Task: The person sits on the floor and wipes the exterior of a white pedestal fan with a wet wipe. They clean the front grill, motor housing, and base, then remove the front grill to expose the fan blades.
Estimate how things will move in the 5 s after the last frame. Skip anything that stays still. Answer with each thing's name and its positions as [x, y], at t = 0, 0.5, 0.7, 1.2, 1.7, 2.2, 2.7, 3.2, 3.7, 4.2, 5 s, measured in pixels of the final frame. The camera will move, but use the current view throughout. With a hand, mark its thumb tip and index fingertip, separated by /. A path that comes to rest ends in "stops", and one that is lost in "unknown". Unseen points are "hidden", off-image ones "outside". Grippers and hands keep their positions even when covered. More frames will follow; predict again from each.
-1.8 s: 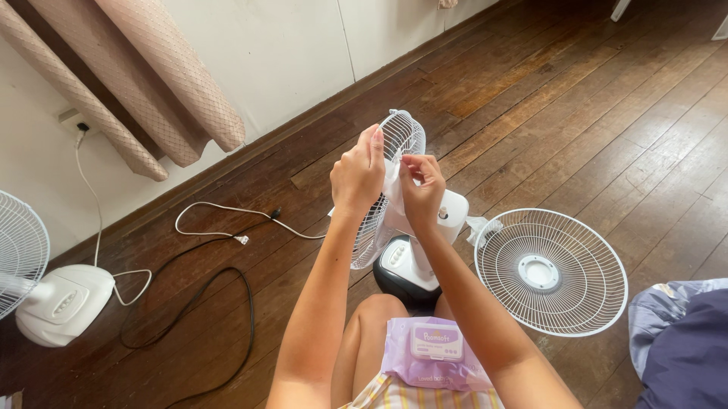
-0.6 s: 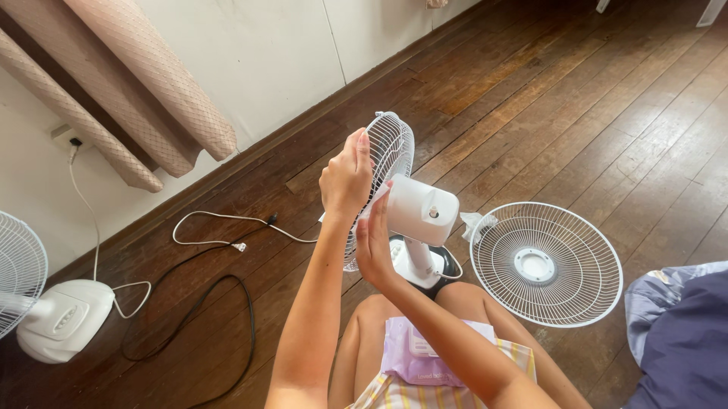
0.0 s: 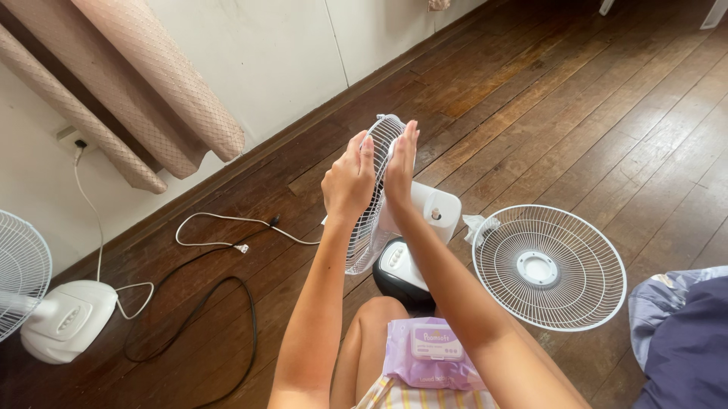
white wet wipe: [392, 150] [376, 227] [389, 218] [388, 189] [390, 198] [370, 159] [371, 159] [358, 215] [360, 206] [359, 130] [376, 122]
left hand: [367, 141]/[365, 133] [366, 141]/[365, 133] [364, 138]/[365, 132] [362, 138]/[365, 133] [363, 138]/[364, 133] [346, 131]/[367, 132] [343, 125]/[360, 123] [348, 125]/[357, 120] [344, 128]/[368, 129] [347, 132]/[371, 139] [361, 132]/[352, 123]
right hand: [403, 134]/[412, 116] [370, 245]/[379, 214] [399, 222]/[395, 203] [387, 178]/[389, 173] [389, 182]/[391, 176] [381, 170]/[377, 155] [378, 189]/[367, 165] [362, 248]/[348, 230] [379, 205]/[358, 196] [377, 143]/[365, 133] [386, 112]/[376, 105]

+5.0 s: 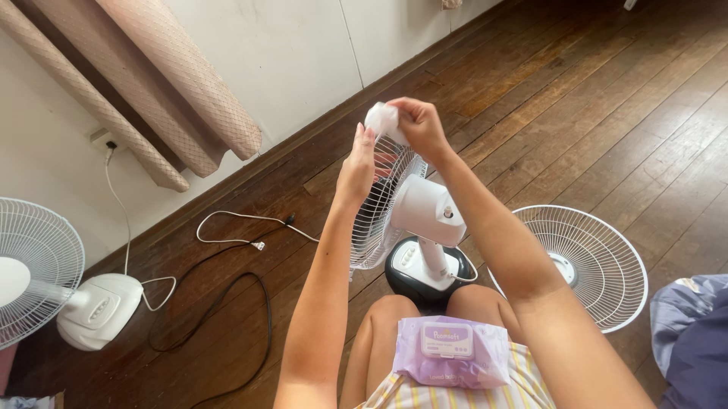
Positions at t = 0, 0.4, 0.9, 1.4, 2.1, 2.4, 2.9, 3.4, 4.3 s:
white wet wipe: [383, 123] [405, 143] [404, 151] [408, 141] [378, 128] [378, 177] [420, 155] [391, 207] [384, 127]
left hand: [369, 132]/[360, 124] [375, 144]/[377, 136] [371, 143]/[376, 133] [372, 145]/[378, 136] [365, 138]/[371, 138] [362, 135]/[367, 133] [368, 136]/[374, 135] stops
right hand: [393, 113]/[383, 107] [403, 173]/[404, 148] [401, 171]/[408, 146] [417, 166]/[411, 143] [383, 156]/[375, 136] [379, 214]/[366, 192] [419, 180]/[443, 148] [395, 223]/[405, 187] [389, 146]/[381, 130]

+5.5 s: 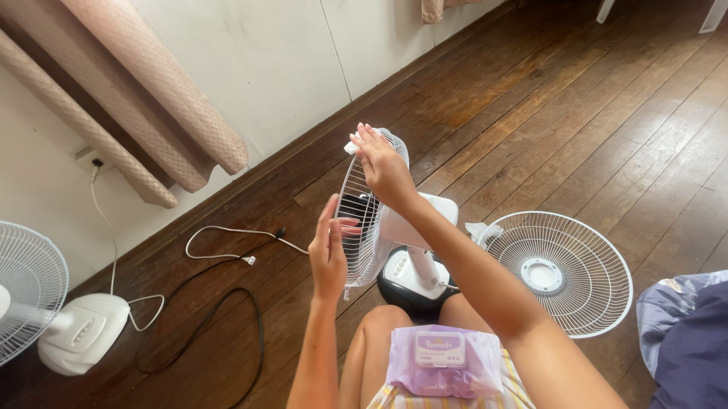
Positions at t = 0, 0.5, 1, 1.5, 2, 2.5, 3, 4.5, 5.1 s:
white wet wipe: [354, 147] [345, 219] [345, 176] [357, 257] [357, 167] [374, 232] [386, 196] [383, 211] [386, 225]
left hand: [339, 220]/[334, 196] [318, 221]/[325, 198] [323, 220]/[326, 198] [322, 220]/[333, 200] [325, 223]/[347, 214] [336, 221]/[344, 212] stops
right hand: [359, 152]/[352, 137] [357, 250]/[338, 227] [361, 195]/[351, 173] [372, 265]/[356, 261] [357, 201]/[348, 176] [369, 258]/[381, 223] [391, 218]/[386, 195] [375, 237]/[386, 205] [372, 263]/[381, 232]

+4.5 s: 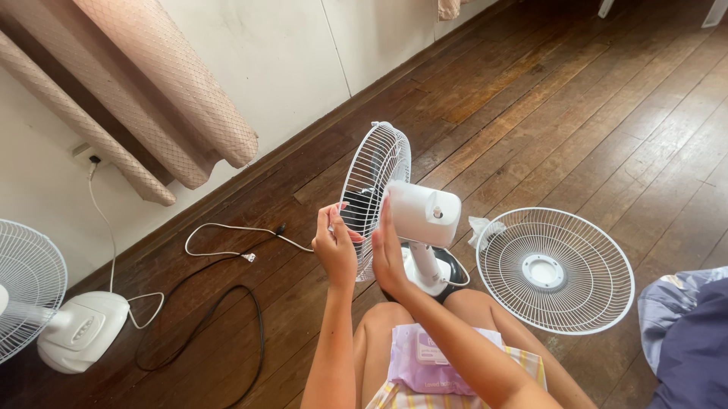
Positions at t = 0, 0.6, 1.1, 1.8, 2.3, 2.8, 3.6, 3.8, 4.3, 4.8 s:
white wet wipe: [384, 204] [387, 219] [379, 219] [384, 226] [398, 164] [381, 238] [365, 273] [367, 265] [322, 250] [341, 233]
white fan with black base: [406, 215] [405, 214] [401, 212] [404, 216] [406, 218] [404, 216] [413, 219] [405, 228] [396, 227] [393, 229]
left hand: [335, 211]/[345, 208] [336, 210]/[345, 207] [333, 209]/[342, 207] [332, 210]/[341, 208] [336, 211]/[346, 209] [322, 208]/[342, 204] [359, 276]/[361, 276] [358, 271]/[356, 271] [323, 260]/[322, 271] [376, 254]/[347, 235]
right hand: [377, 230]/[388, 199] [374, 257]/[382, 226] [381, 234]/[383, 207] [379, 246]/[381, 224] [399, 189]/[393, 169] [381, 263]/[358, 247] [366, 246]/[349, 236] [355, 184]/[342, 171] [345, 182]/[354, 174] [337, 174]/[356, 170]

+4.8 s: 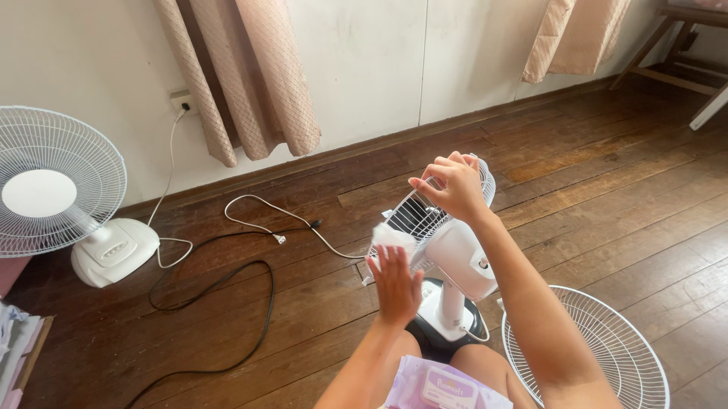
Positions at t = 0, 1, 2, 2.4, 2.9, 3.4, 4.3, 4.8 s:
white wet wipe: [391, 241] [391, 257] [396, 248] [397, 248] [383, 272] [403, 243] [395, 249] [386, 267]
left hand: [418, 271]/[396, 244] [404, 273]/[401, 255] [397, 257]/[388, 245] [388, 242]/[382, 230] [370, 260]/[373, 264] [409, 245]/[387, 222] [382, 229]/[385, 239] [372, 251]/[377, 258]
right hand: [410, 184]/[427, 187] [416, 178]/[433, 187] [416, 178]/[432, 188] [419, 177]/[435, 188] [417, 180]/[433, 189] [421, 179]/[433, 188] stops

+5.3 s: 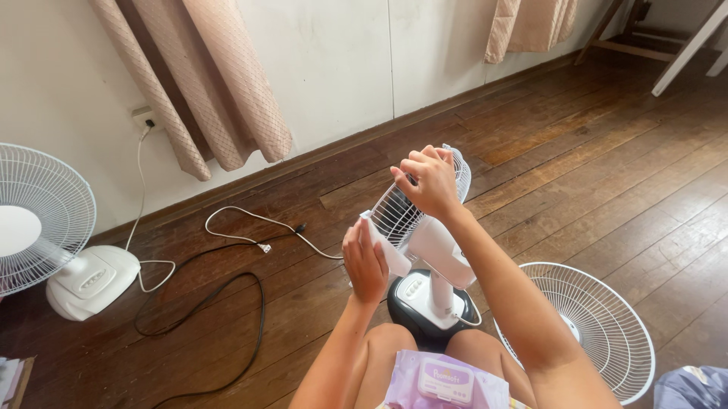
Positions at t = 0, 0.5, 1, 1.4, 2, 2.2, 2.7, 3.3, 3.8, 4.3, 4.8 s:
white wet wipe: [387, 248] [381, 262] [401, 262] [439, 248] [438, 223] [474, 220] [441, 209] [463, 220] [483, 230] [472, 233] [448, 218]
left hand: [379, 241]/[366, 220] [388, 275]/[392, 253] [387, 282]/[393, 269] [429, 247]/[431, 241] [437, 220]/[433, 200] [455, 219]/[461, 201] [438, 186]/[428, 154] stops
right hand: [393, 169]/[405, 177] [392, 169]/[403, 176] [392, 169]/[402, 178] [393, 168]/[404, 175] [442, 251]/[446, 223] [442, 239]/[449, 212] [431, 220]/[447, 200] [451, 210]/[451, 225] [474, 248]/[470, 226] [472, 229]/[466, 215] [422, 241]/[437, 211]

